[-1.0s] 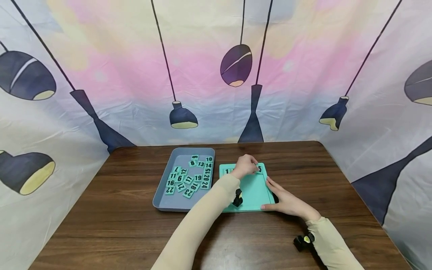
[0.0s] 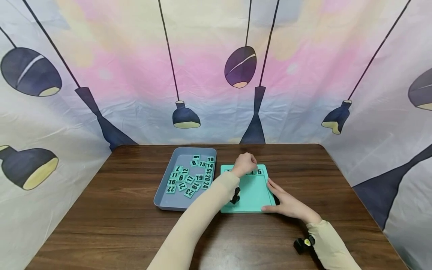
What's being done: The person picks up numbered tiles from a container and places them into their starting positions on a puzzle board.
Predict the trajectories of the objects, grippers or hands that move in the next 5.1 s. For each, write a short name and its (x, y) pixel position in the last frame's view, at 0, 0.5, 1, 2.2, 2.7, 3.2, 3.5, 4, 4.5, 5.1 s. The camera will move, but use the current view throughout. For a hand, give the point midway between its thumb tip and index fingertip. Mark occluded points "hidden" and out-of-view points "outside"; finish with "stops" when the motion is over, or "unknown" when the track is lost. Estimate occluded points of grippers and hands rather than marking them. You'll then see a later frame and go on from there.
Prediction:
teal number 6 tile: (196, 157) (196, 157) (196, 157) (196, 159) (195, 161) (198, 152) (209, 150) (230, 166) (232, 177) (231, 179)
left hand: (251, 167) (219, 142) (192, 149) (190, 161) (189, 159) (191, 150) (203, 148) (222, 164) (225, 175) (221, 178)

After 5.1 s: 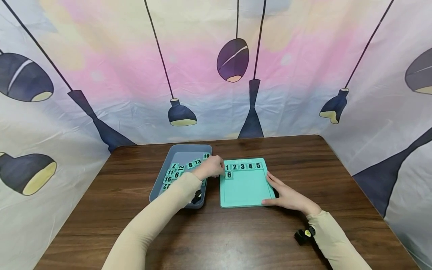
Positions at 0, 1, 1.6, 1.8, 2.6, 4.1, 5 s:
teal number 7 tile: (174, 166) (174, 166) (174, 166) (174, 166) hidden (190, 159) (212, 158)
left hand: (219, 174) (221, 175) (200, 145) (190, 149) (175, 164) (186, 161) (206, 155)

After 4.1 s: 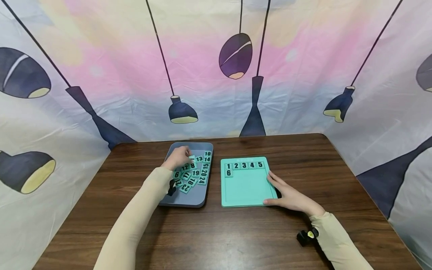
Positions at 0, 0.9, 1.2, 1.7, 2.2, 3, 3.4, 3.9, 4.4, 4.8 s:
teal number 7 tile: (191, 157) (213, 157) (230, 159) (238, 170) stops
left hand: (187, 160) (207, 153) (224, 157) (235, 165) (235, 166) (234, 167) (235, 170) (232, 170) (204, 137) (184, 154)

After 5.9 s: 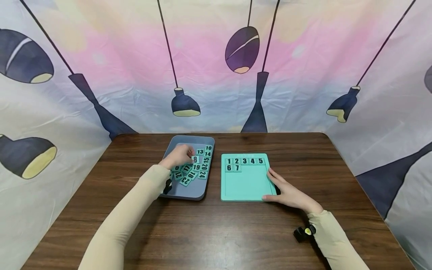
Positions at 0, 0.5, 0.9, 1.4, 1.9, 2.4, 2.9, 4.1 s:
teal number 8 tile: (195, 160) (199, 153) (218, 141) (242, 148) (247, 163) (246, 166) stops
left hand: (188, 159) (191, 151) (211, 139) (235, 146) (242, 161) (240, 165) (240, 166) (241, 170)

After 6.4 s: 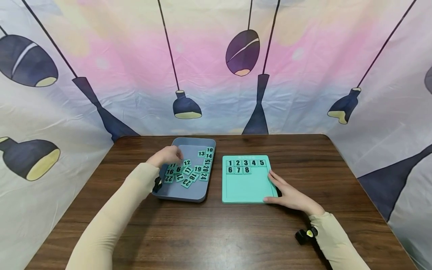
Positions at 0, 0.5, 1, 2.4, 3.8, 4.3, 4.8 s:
teal number 9 tile: (178, 170) (179, 170) (181, 167) (253, 172) stops
left hand: (176, 163) (174, 171) (174, 169) (247, 172) (252, 172) (249, 172) (235, 152)

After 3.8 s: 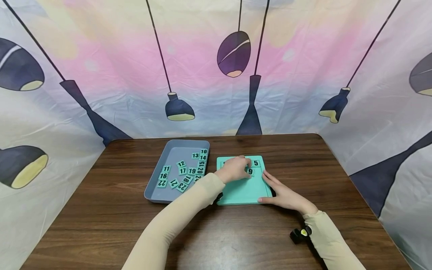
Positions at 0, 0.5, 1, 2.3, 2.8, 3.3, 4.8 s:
teal number 10 tile: hidden hidden hidden (203, 152) (205, 153) (205, 139) (257, 170)
left hand: (246, 173) (244, 172) (229, 153) (199, 146) (200, 149) (198, 136) (249, 170)

